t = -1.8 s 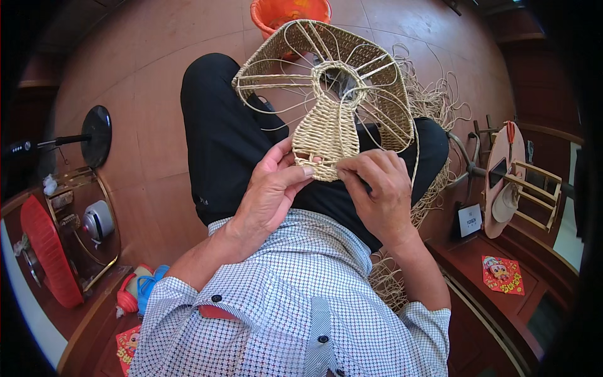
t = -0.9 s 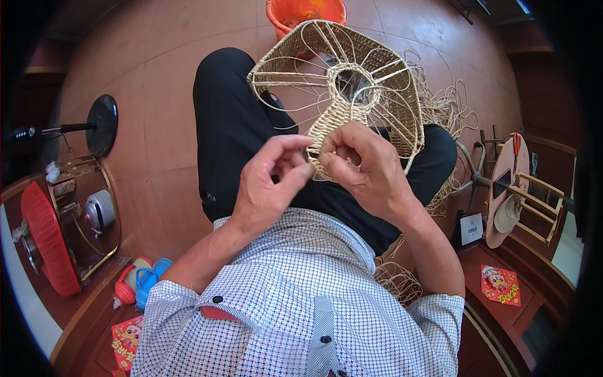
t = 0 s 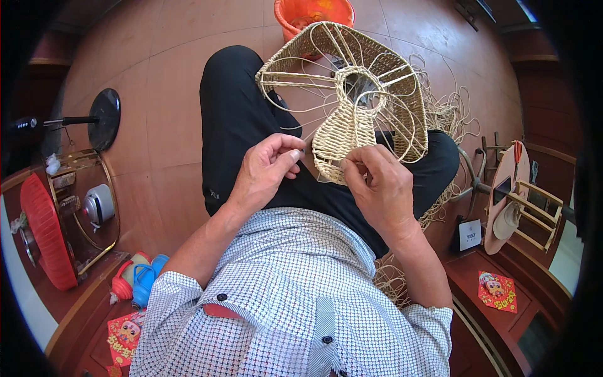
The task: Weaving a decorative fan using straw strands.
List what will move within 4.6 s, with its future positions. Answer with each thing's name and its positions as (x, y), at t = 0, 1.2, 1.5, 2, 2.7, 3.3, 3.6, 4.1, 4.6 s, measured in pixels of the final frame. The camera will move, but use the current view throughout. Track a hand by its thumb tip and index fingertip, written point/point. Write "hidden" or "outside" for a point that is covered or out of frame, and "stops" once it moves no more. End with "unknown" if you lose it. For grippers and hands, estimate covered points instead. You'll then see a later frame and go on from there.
straw weaving strand: (355, 123) (254, 155) (227, 153) (289, 159) (249, 94) (271, 108) (271, 114) (259, 133) (258, 128)
left hand: (297, 151)/(302, 145) (150, 118)/(151, 108) (290, 162)/(289, 154) (282, 161)/(279, 160) (321, 134)/(325, 125) (294, 170)/(314, 156) (295, 169)/(314, 156) (299, 163)/(298, 136) (307, 166)/(308, 135)
right hand: (349, 163)/(354, 161) (357, 182)/(365, 174) (340, 188)/(359, 173) (325, 187)/(346, 174) (323, 154)/(331, 151) (335, 155)/(344, 152) (339, 162)/(347, 160) (336, 166)/(342, 163) (333, 166)/(339, 162)

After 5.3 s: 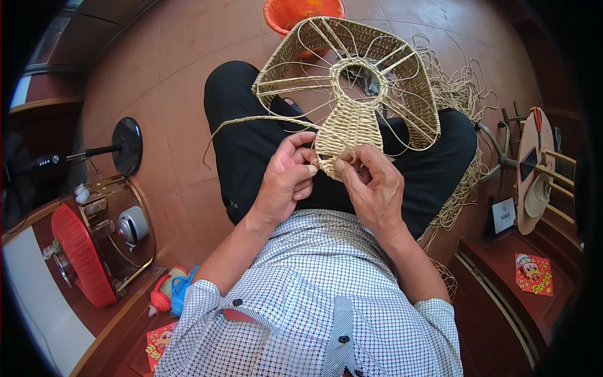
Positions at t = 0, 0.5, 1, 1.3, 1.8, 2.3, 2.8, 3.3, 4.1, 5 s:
straw weaving strand: (259, 117) (258, 168) (206, 165) (179, 149) (170, 139) (248, 166) (222, 184) (223, 181) (233, 174) (260, 177)
left hand: (313, 169)/(316, 140) (208, 172)/(209, 165) (88, 182)/(90, 177) (49, 182)/(44, 159) (40, 144)/(45, 126) (220, 119)/(227, 114) (302, 149)/(297, 149) (314, 159)/(308, 158) (331, 163)/(334, 154) (338, 159)/(349, 153)
right hand: (343, 165)/(349, 162) (345, 160)/(349, 159) (365, 166)/(380, 157) (366, 164)/(363, 153) (349, 165)/(345, 149) (348, 163)/(345, 146) (347, 166)/(339, 151) (343, 172)/(341, 151) (343, 174)/(348, 144) (346, 176)/(352, 147)

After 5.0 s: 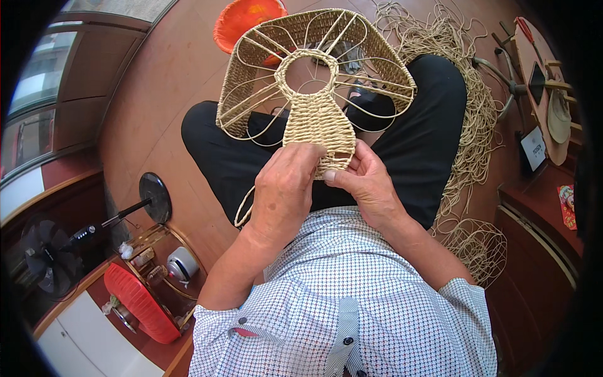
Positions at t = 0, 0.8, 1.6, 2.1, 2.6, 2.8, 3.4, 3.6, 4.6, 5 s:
straw weaving strand: (242, 204) (246, 203) (250, 200) (284, 165) (437, 149) (439, 149) (372, 157) (374, 158) (431, 166) (424, 174)
left hand: (313, 160)/(319, 151) (322, 164)/(324, 156) (333, 163)/(338, 149) (428, 201)/(437, 185) (281, 165)/(291, 157) (293, 165)/(304, 163) (299, 165)/(300, 167) (301, 166)/(303, 169) (341, 162)/(341, 146) (331, 160)/(345, 145)
right hand: (328, 174)/(331, 140) (336, 170)/(334, 145) (340, 171)/(352, 135) (413, 146)/(398, 152) (522, 129)/(509, 132) (505, 121)/(500, 122) (390, 153)/(396, 140) (390, 152)/(401, 144) (371, 151)/(371, 142) (356, 157)/(366, 146)

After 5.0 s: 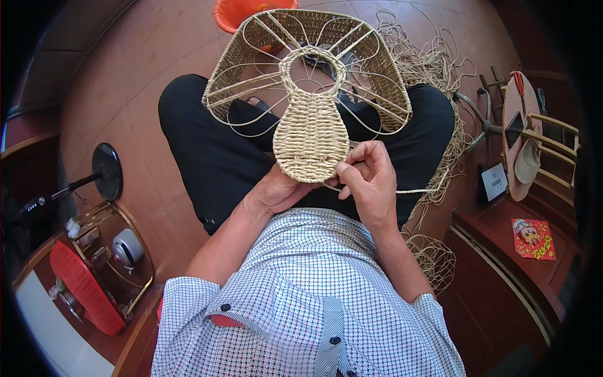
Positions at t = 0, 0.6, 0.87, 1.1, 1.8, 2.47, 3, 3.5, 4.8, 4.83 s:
straw weaving strand: (403, 191) (339, 191) (354, 189) (416, 159) (382, 203) (334, 207) (341, 210) (328, 210) (411, 136) (414, 142)
left hand: (314, 162)/(328, 149) (309, 157)/(322, 138) (306, 146)/(321, 133) (326, 158)/(338, 144) (333, 172)/(338, 157) (308, 157)/(325, 143) (305, 153)/(321, 135) (303, 156)/(320, 137) (308, 164)/(314, 154) (308, 164)/(314, 154)
right hand: (341, 164)/(351, 155) (340, 164)/(341, 155) (361, 159)/(361, 169) (443, 142)/(432, 152) (439, 171)/(432, 182) (345, 165)/(353, 156) (343, 162)/(349, 155) (379, 162)/(382, 141) (468, 137)/(456, 120) (450, 141)/(439, 126)

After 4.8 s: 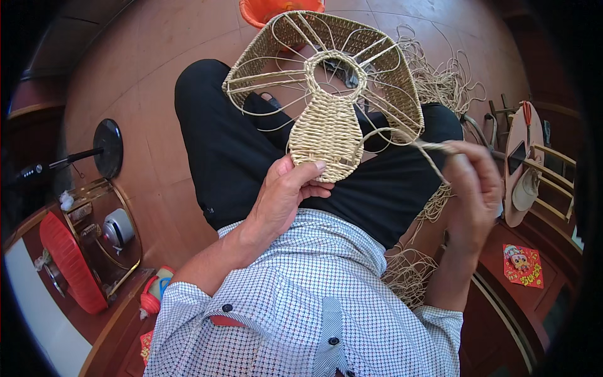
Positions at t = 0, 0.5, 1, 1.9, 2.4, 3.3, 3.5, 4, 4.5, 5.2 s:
straw weaving strand: (426, 156) (400, 146) (395, 145) (393, 143) (393, 142) (393, 140) (396, 136) (397, 126) (387, 133) (213, 151)
left hand: (320, 164)/(326, 156) (321, 163)/(332, 159) (321, 166)/(328, 150) (321, 164)/(323, 144) (323, 165)/(321, 143) (315, 170)/(313, 144) (318, 172)/(315, 140) (318, 172)/(316, 138) (304, 171)/(292, 155) (122, 117)/(140, 121)
right hand: (460, 159)/(451, 144) (381, 175)/(386, 168) (369, 174)/(374, 170) (368, 179)/(377, 182) (357, 172)/(365, 173) (360, 172)/(367, 172) (357, 170)/(364, 165) (330, 162)/(330, 159) (289, 170)/(295, 160) (352, 115)/(337, 112)

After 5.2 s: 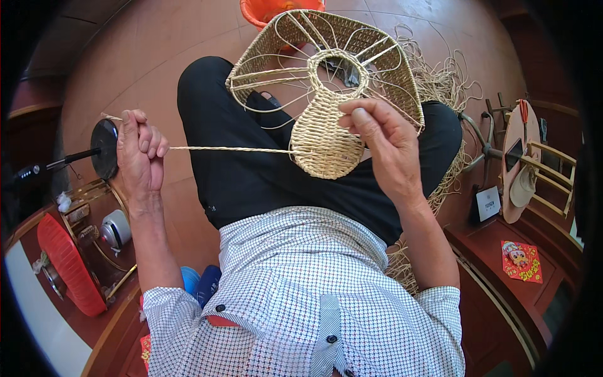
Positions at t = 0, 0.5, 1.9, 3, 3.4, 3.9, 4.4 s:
straw weaving strand: (217, 148) (126, 169) (333, 163) (344, 172) (333, 163) (259, 142) (204, 145)
left hand: (124, 112)/(142, 116) (61, 132)/(88, 120) (305, 175)/(305, 161) (304, 175)/(310, 155) (280, 163)/(287, 143) (214, 137)/(222, 135) (107, 146)/(113, 144)
right hand: (357, 112)/(342, 109) (171, 180)/(170, 164) (364, 176)/(373, 176) (363, 178)/(371, 178) (352, 173)/(359, 171) (347, 158)/(348, 147) (322, 151)/(319, 137)

